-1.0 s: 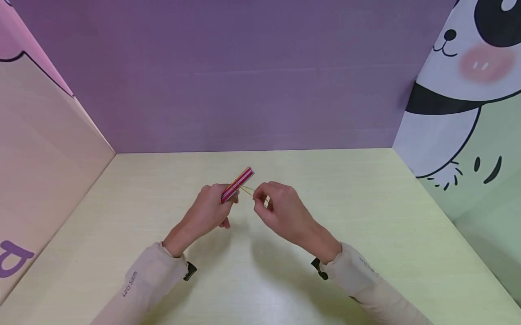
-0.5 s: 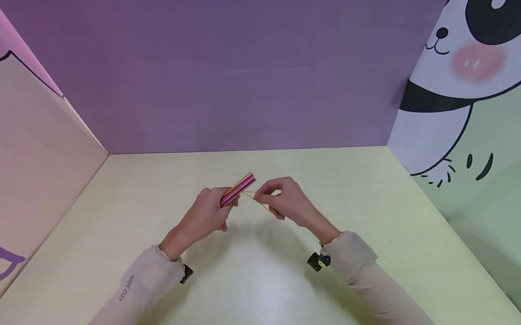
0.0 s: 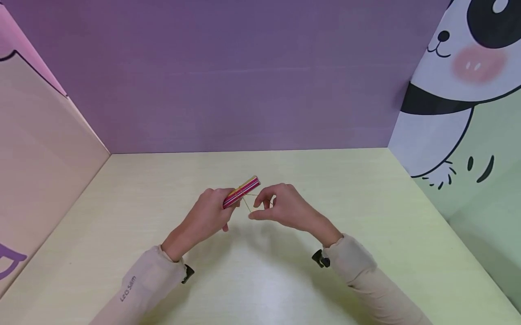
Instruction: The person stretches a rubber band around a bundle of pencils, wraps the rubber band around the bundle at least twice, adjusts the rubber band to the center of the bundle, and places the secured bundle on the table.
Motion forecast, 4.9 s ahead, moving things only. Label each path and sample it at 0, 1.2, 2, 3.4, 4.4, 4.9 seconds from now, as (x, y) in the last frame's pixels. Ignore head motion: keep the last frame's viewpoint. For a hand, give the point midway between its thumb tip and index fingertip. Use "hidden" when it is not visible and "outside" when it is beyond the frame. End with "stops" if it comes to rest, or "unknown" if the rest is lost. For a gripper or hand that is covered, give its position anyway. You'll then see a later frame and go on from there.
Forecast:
bundle of colored pencils: (231, 199) (240, 223) (232, 217) (244, 206) (254, 201) (250, 210)
yellow rubber band: (248, 200) (266, 220) hidden (255, 202) (263, 199) (261, 209)
left hand: (233, 206) (239, 223) (229, 216) (229, 212) (225, 209) (230, 213)
right hand: (246, 212) (260, 221) (255, 210) (256, 203) (262, 200) (256, 211)

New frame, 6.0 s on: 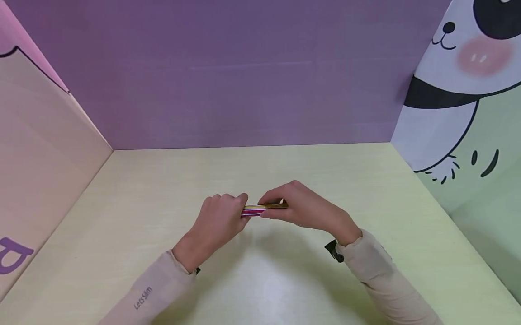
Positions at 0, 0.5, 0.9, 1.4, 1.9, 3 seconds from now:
bundle of colored pencils: (249, 211) (261, 193) (259, 185) (252, 187) (255, 190) (255, 191)
yellow rubber band: (262, 209) (269, 193) (266, 184) (261, 185) (267, 188) (267, 189)
left hand: (235, 212) (242, 199) (236, 179) (226, 177) (231, 179) (231, 179)
right hand: (253, 215) (268, 196) (267, 183) (263, 181) (269, 170) (258, 192)

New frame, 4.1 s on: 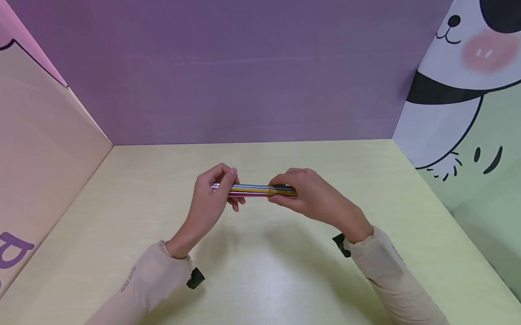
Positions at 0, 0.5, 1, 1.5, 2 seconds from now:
bundle of colored pencils: (257, 190) (265, 189) (268, 195) (269, 205) (267, 214)
yellow rubber band: (270, 190) (274, 187) (277, 194) (277, 205) (275, 214)
left hand: (232, 178) (244, 187) (246, 200) (245, 210) (243, 214)
right hand: (263, 198) (275, 193) (280, 198) (281, 207) (281, 216)

